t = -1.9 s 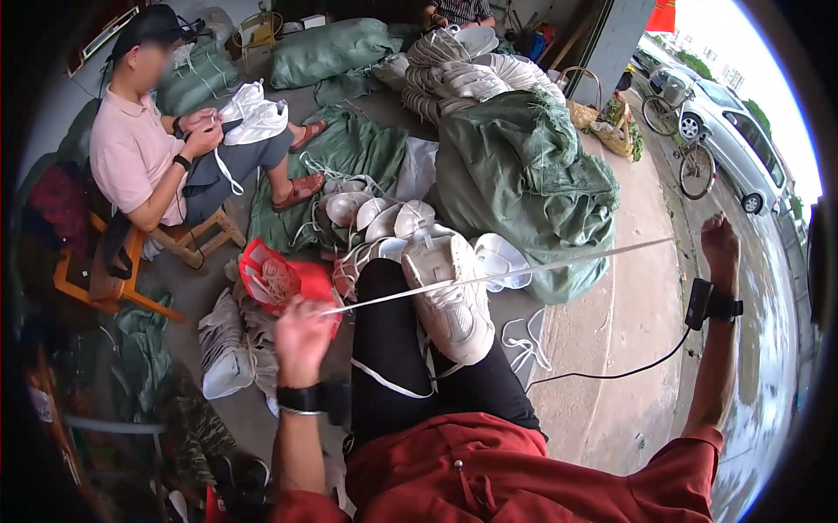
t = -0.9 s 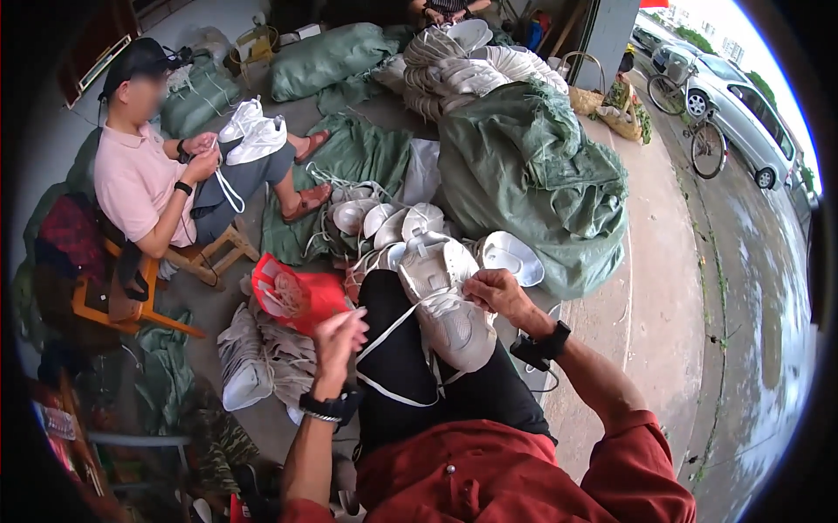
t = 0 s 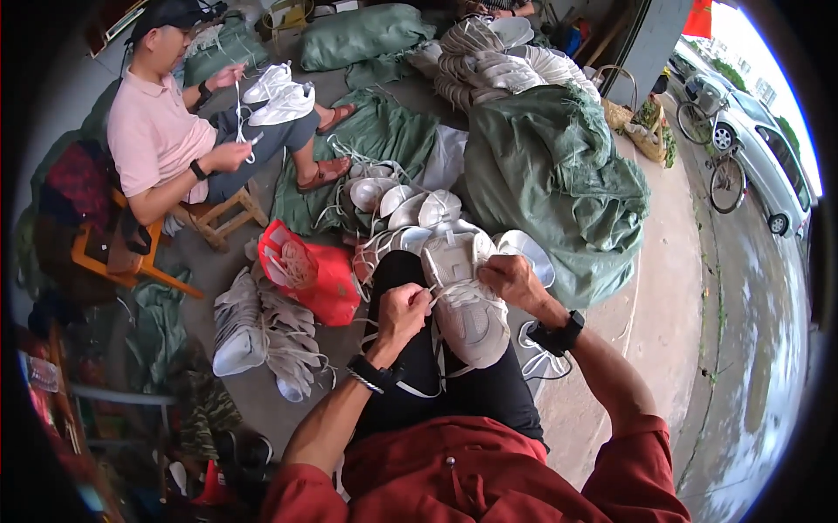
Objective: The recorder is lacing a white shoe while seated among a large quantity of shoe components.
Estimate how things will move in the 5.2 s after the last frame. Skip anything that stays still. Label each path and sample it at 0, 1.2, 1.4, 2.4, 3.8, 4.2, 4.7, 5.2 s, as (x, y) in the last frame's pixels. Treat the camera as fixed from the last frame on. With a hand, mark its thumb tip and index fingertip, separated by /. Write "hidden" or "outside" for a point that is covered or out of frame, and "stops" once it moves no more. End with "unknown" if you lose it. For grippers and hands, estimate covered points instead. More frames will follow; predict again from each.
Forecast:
white flat shoelace: (456, 292) hidden hidden (456, 292) (463, 292) (431, 290) (443, 292) (448, 296)
left hand: (426, 292)/(430, 300) (396, 285)/(394, 294) (404, 291)/(402, 298) (429, 294)/(428, 276) (467, 276)/(468, 270) (392, 294)/(391, 299) (436, 268)/(431, 270) (440, 274)/(434, 271)
right hand: (485, 274)/(488, 276) (417, 277)/(419, 257) (414, 283)/(414, 263) (471, 252)/(458, 226) (489, 274)/(482, 257) (451, 271)/(443, 259) (468, 262)/(463, 258) (467, 272)/(458, 259)

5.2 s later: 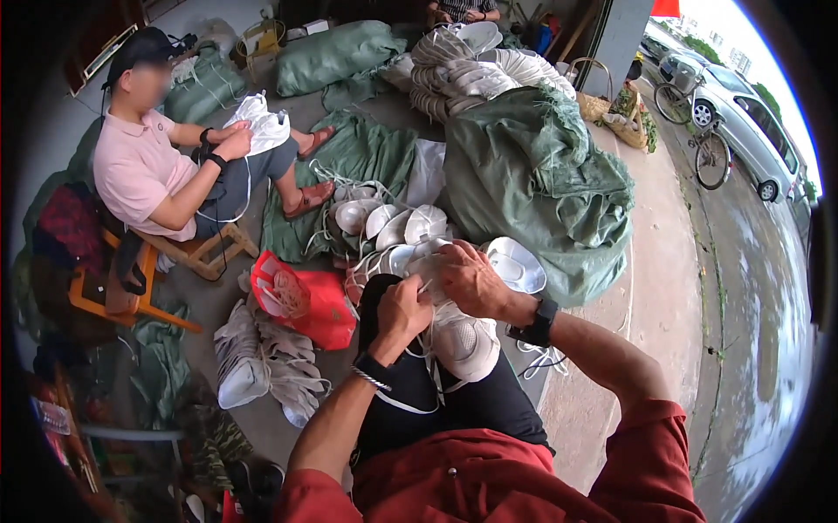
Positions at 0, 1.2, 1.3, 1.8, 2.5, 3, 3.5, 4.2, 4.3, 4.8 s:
white sneaker: (458, 324) (460, 295) (460, 295) (459, 321) (461, 324) (457, 324) (459, 310) (452, 311) stops
white flat shoelace: (436, 314) (423, 308) (422, 307) (439, 305) (453, 308) (450, 311) (457, 285) (452, 291) (447, 291) (447, 300)
left hand: (425, 293)/(419, 291) (375, 373)/(377, 367) (386, 383)/(393, 375) (425, 290)/(420, 293) (424, 291)/(428, 283) (429, 292)/(427, 283) (415, 292)/(418, 286) (283, 343)/(279, 343) (286, 341)/(284, 340) (430, 306)/(426, 303)
right hand: (451, 288)/(442, 276) (358, 361)/(349, 348) (356, 348)/(348, 336) (445, 280)/(444, 273) (445, 285)/(447, 277) (449, 286)/(442, 269) (497, 229)/(493, 220) (706, 210)/(706, 214) (694, 213)/(692, 218) (470, 299)/(461, 288)

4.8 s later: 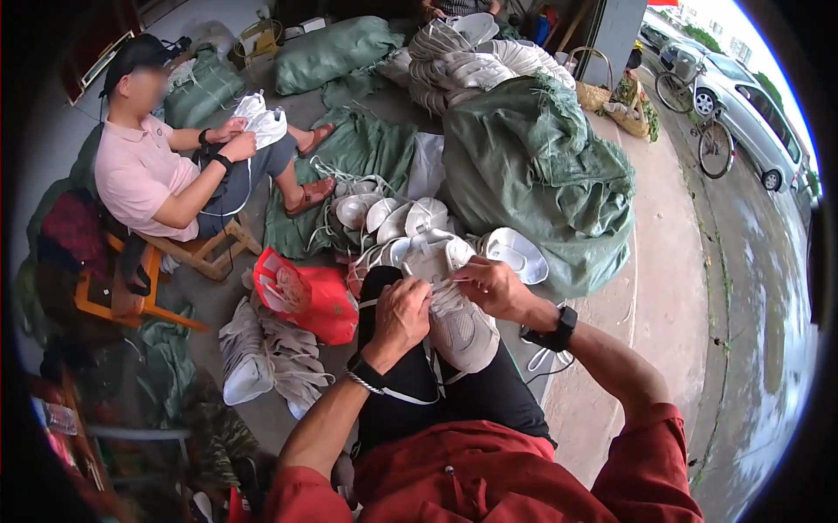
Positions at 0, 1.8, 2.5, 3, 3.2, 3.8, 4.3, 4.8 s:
left hand: (428, 297)/(425, 293) (448, 296)/(446, 300) (450, 292)/(446, 293) (445, 304)/(439, 307) (442, 297)/(440, 297) (410, 289)/(407, 286) (398, 304)/(395, 306) (454, 285)/(444, 281)

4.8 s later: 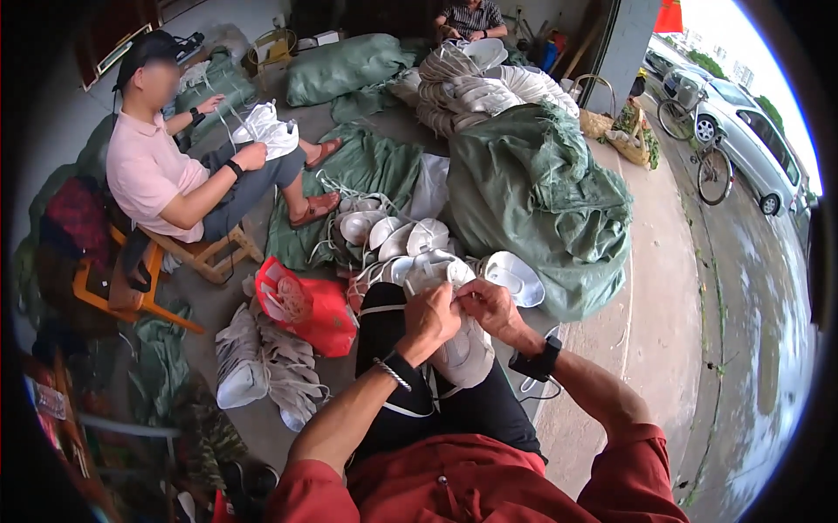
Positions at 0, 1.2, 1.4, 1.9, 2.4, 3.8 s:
white flat shoelace: (456, 299) (443, 307) (440, 308) (438, 303) (442, 308) (447, 312)
left hand: (454, 303)/(445, 300) (424, 306)/(421, 298) (418, 306)/(415, 301) (400, 313)/(395, 314) (428, 314)/(425, 313) (436, 306)/(429, 307)

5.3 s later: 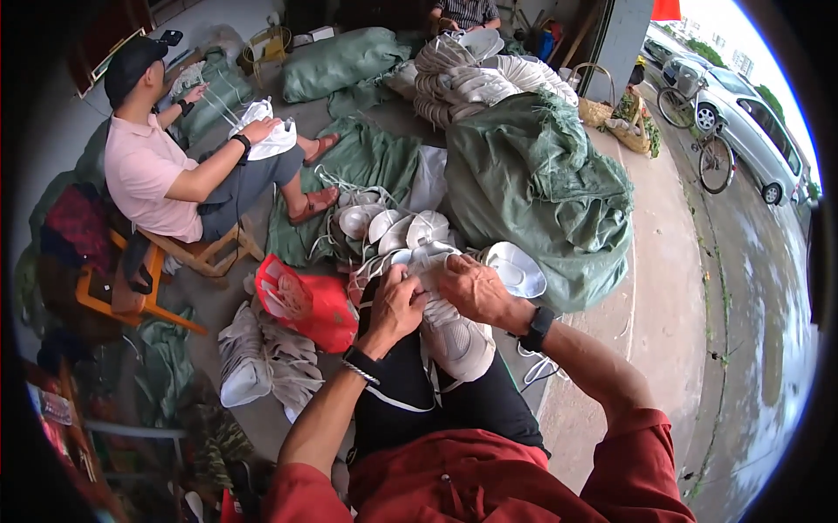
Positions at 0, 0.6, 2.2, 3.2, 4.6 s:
white flat shoelace: (439, 306) (440, 306) (434, 295) (427, 296) (418, 299)
left hand: (426, 298)/(416, 291) (424, 294)/(414, 293) (276, 357)/(277, 356) (369, 301)/(374, 296) (416, 304)/(414, 309)
right hand: (449, 291)/(443, 282) (450, 283)/(453, 273) (484, 271)/(481, 272) (459, 274)/(459, 268) (425, 297)/(419, 290)

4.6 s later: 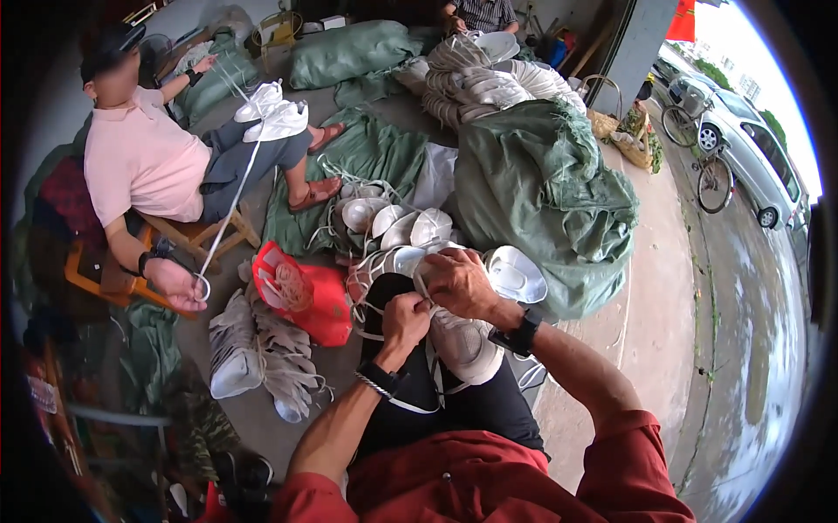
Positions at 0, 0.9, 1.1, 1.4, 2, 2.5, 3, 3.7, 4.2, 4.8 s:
white sneaker: (461, 327) (462, 326) (462, 325) (464, 314) (469, 309) (468, 319) (471, 319) (469, 310) stops
white flat shoelace: (429, 298) (425, 323) (429, 317) (457, 285) (447, 304) (466, 304) (466, 299) (414, 281) (446, 283) (447, 291)
left hand: (426, 303)/(424, 308) (419, 304)/(420, 291) (418, 301)/(420, 292) (442, 295)/(445, 271) (542, 378)/(534, 370) (464, 276)/(468, 276) (468, 292)/(468, 294) (341, 287)/(347, 291) (341, 271)/(355, 265) (324, 313)/(325, 312)
right hand: (438, 296)/(432, 289) (433, 300)/(427, 287) (432, 297)/(429, 287) (487, 258)/(486, 255) (475, 280)/(457, 267) (493, 279)/(474, 271) (484, 283)/(478, 275) (407, 331)/(399, 311) (494, 225)/(481, 242) (479, 237)/(469, 254)

